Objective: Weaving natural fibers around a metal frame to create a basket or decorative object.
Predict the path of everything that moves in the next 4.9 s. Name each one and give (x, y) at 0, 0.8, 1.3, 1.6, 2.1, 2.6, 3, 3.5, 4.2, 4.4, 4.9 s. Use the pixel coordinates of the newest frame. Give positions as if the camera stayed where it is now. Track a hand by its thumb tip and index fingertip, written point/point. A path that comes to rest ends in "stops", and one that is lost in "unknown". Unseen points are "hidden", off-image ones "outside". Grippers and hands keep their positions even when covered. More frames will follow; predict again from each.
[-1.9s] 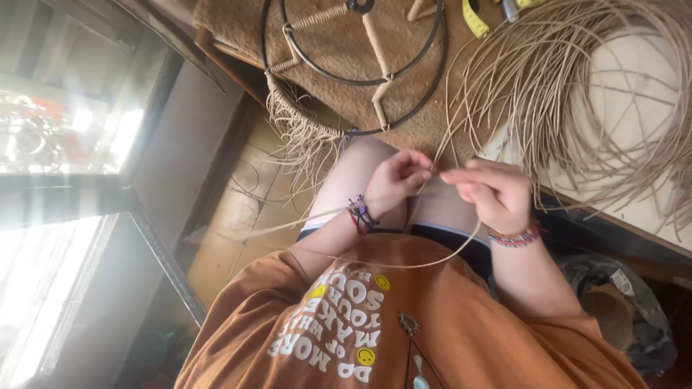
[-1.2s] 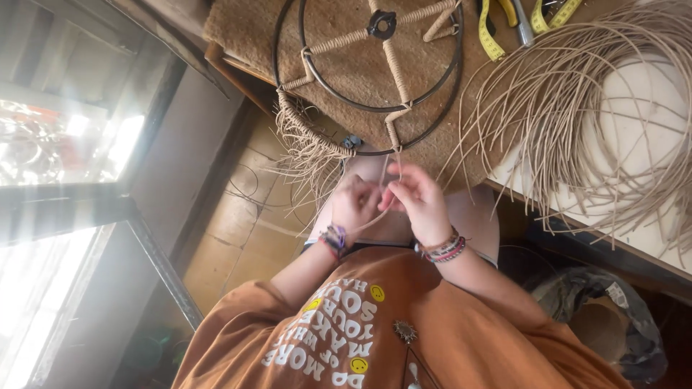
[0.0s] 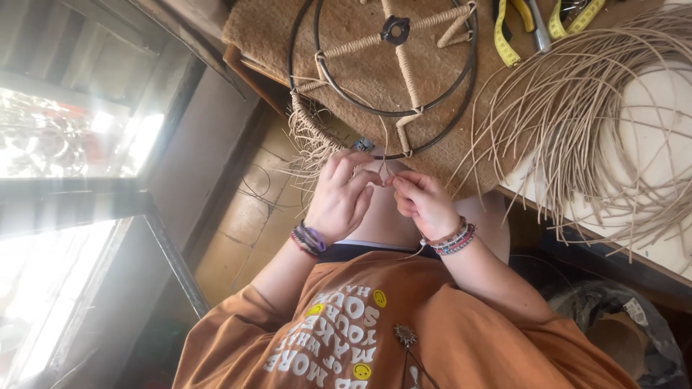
tan fiber strand: (387, 178) (384, 179) (379, 166) (380, 167) (366, 174) (353, 173) (359, 175) hidden hidden hidden hidden
tan fiber strand: hidden hidden hidden hidden hidden hidden hidden (487, 201) (421, 208) (422, 210) (395, 205)
left hand: (372, 185)/(381, 181) (380, 202)/(392, 169) (313, 102)/(327, 136) (309, 88)/(322, 122) (327, 177)/(341, 208) (302, 156)/(315, 175) (340, 179)/(345, 211) (379, 151)/(383, 171) (402, 180)/(422, 169) (411, 186)/(429, 182) (335, 129)/(351, 120)
right hand: (396, 181)/(386, 178) (390, 177)/(380, 180) (388, 177)/(398, 191) (387, 179)/(398, 192) (385, 179)/(383, 160) (365, 151)/(375, 148) (475, 149)/(462, 138) (492, 201)/(467, 195) (436, 228)/(425, 241) (432, 226)/(422, 239) (420, 239)/(417, 250)

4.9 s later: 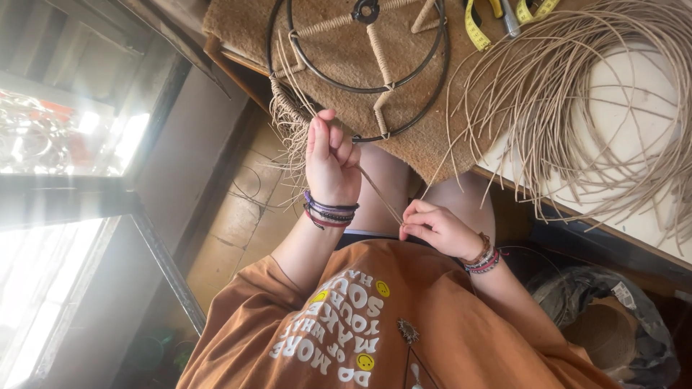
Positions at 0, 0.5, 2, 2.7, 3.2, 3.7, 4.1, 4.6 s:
tan fiber strand: (378, 194) (373, 195) (383, 164) (370, 167) (368, 159) (363, 166) (346, 170) (329, 189)
left hand: (314, 120)/(330, 111) (287, 168)/(311, 180) (381, 141)/(377, 124) (345, 166)/(370, 173) (287, 90)/(303, 121) (296, 147)/(314, 182) (313, 175)/(320, 202) (272, 164)/(295, 166)
right hand: (405, 228)/(403, 239) (432, 211)/(421, 218) (389, 172)/(385, 165) (383, 174)/(373, 166) (379, 173)/(391, 187) (365, 196)/(365, 196) (359, 151)/(358, 135) (339, 140)/(361, 140)

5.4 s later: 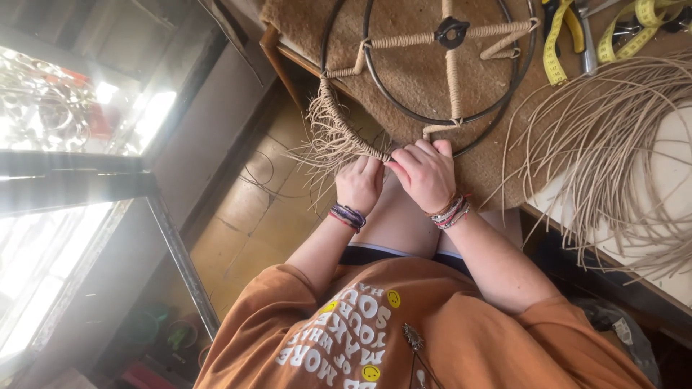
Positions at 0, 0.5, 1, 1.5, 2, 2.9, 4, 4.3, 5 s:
tan fiber strand: hidden hidden hidden hidden hidden (496, 258) (483, 229) (489, 222) (452, 280)
left hand: (384, 163)/(380, 166) (384, 171)/(372, 179) (388, 187)/(374, 197) (499, 202)/(505, 196) (568, 216)/(571, 221) (414, 136)/(432, 163) (445, 127)/(468, 123) (461, 126)/(481, 118) (405, 224)/(421, 197)
right hand: (386, 163)/(392, 154) (373, 164)/(396, 157) (379, 168)/(397, 163) (570, 183)/(569, 172) (606, 90)/(607, 85) (584, 292)/(565, 286) (530, 273)/(511, 267) (504, 282)/(497, 292) (518, 263)/(500, 256)

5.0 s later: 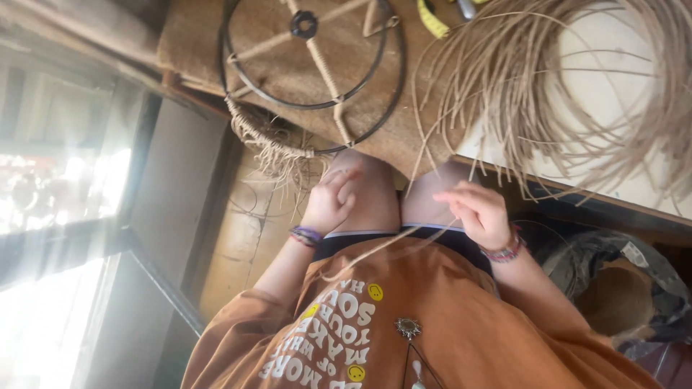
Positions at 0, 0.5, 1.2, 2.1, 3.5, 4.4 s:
tan fiber strand: (400, 234) (375, 210) (358, 175) (338, 165) (314, 179) hidden
left hand: (354, 198)/(359, 169) (337, 162)/(336, 162) (348, 144)/(346, 137) (273, 130)/(289, 161) (288, 182)/(301, 206) (365, 170)/(376, 194)
right hand: (453, 198)/(435, 197) (331, 160)/(323, 137) (357, 164)/(354, 153) (348, 170)/(350, 177) (311, 148)/(327, 142) (417, 106)/(413, 101)

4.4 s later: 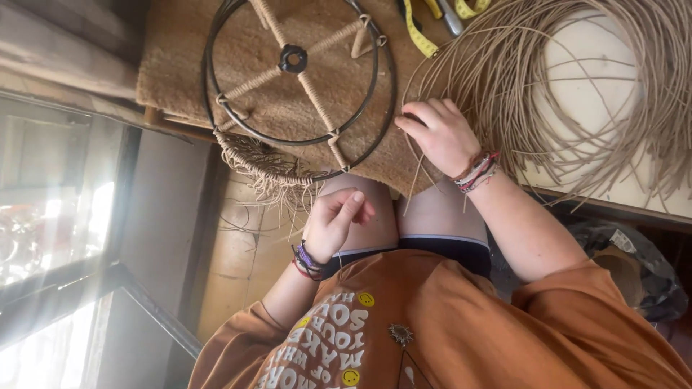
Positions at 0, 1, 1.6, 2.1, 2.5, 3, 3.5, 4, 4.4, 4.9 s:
tan fiber strand: hidden (472, 165) (434, 234) (489, 251) (482, 250) (409, 195) (401, 191) (399, 197) (390, 240) (327, 214)
left hand: (356, 193)/(370, 215) (394, 152)/(410, 166) (352, 141)/(371, 158) (421, 140)/(441, 135) (437, 134)/(453, 142) (317, 148)/(335, 148) (294, 150)/(311, 148) (299, 156)/(314, 154) (325, 200)/(352, 193) (337, 187)/(316, 162)
right hand: (403, 125)/(398, 121) (495, 159)/(482, 163) (446, 233)/(446, 249) (454, 198)/(442, 201) (482, 190)/(468, 199) (486, 234)/(478, 239) (471, 222)/(470, 230) (471, 226)/(471, 237) (462, 225)/(450, 221) (324, 165)/(325, 164)

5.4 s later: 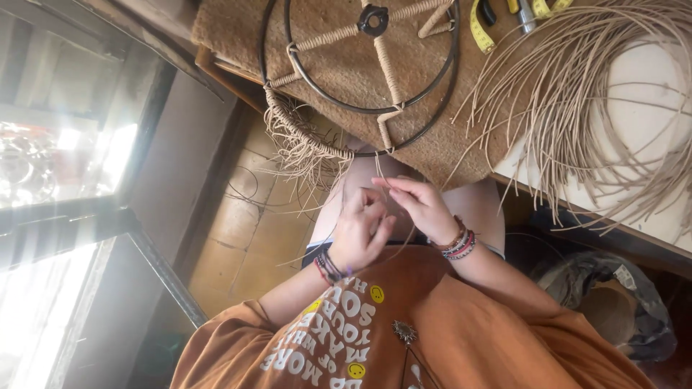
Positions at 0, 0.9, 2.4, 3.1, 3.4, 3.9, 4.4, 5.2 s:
tan fiber strand: (381, 178) (377, 165) (358, 184) (341, 189) (340, 202) hidden hidden hidden
tan fiber strand: hidden hidden hidden hidden hidden hidden (547, 209) (467, 191)
left hand: (393, 218)/(385, 222) (341, 187)/(348, 159) (329, 195)/(343, 223) (301, 180)/(313, 202) (299, 173)/(325, 188) (405, 177)/(413, 209) (442, 171)/(461, 172) (431, 222)/(448, 227)
right hand: (389, 190)/(379, 181) (387, 164)/(377, 161) (358, 214)/(360, 213) (342, 148)/(359, 143) (344, 149)/(360, 147) (476, 153)/(465, 143) (507, 169)/(494, 155) (483, 185)/(471, 207)

